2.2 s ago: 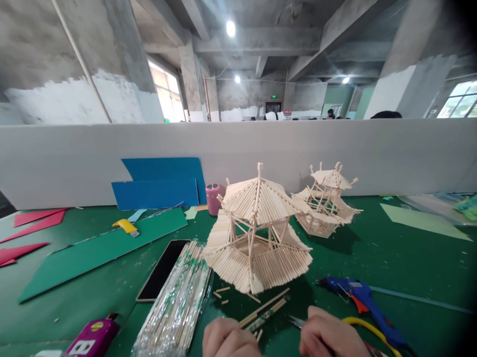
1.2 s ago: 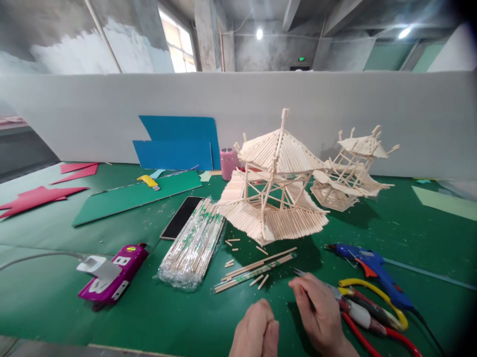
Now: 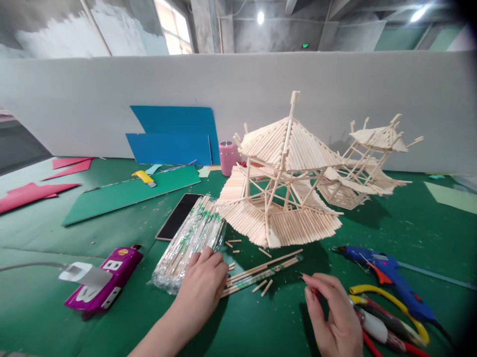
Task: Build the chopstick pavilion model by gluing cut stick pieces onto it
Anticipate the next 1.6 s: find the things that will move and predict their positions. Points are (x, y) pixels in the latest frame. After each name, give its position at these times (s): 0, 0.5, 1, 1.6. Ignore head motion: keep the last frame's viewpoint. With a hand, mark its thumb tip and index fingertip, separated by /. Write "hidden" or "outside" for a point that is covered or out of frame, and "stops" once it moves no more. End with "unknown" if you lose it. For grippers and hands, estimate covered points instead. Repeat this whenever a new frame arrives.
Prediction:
left hand: (228, 269)/(225, 281) (228, 264)/(229, 277) (225, 261)/(230, 268) (244, 290)/(247, 299)

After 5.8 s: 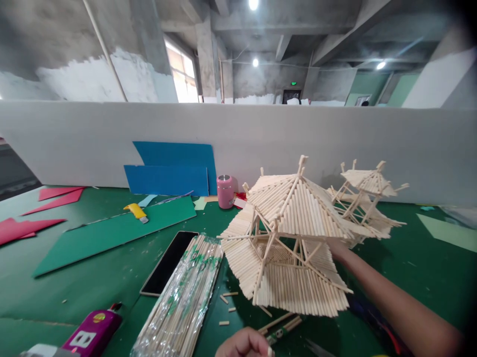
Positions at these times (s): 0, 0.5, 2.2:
large chopstick pavilion model: hidden (284, 237) (274, 236)
short cut chopstick piece: hidden (233, 305) (214, 247)

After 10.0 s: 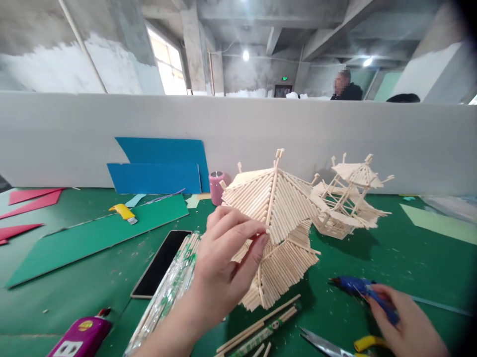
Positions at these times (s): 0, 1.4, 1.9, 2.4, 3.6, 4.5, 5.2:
blue hot glue gun: (367, 292) hidden hidden hidden (375, 231) (370, 233) (367, 228)

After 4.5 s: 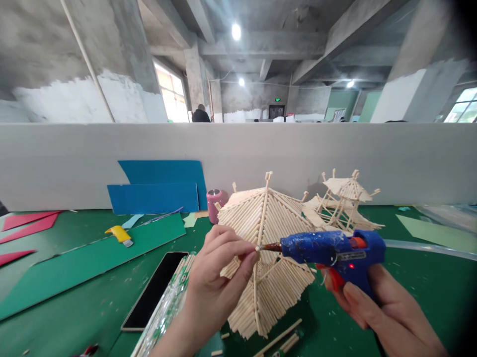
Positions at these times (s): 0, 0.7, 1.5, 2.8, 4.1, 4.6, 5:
blue hot glue gun: (338, 253) (335, 248) (336, 245) (381, 311) (337, 331) stops
right hand: (343, 281)/(333, 260) (341, 274)/(330, 258) (343, 275)/(332, 264) (410, 341)/(401, 338) unknown

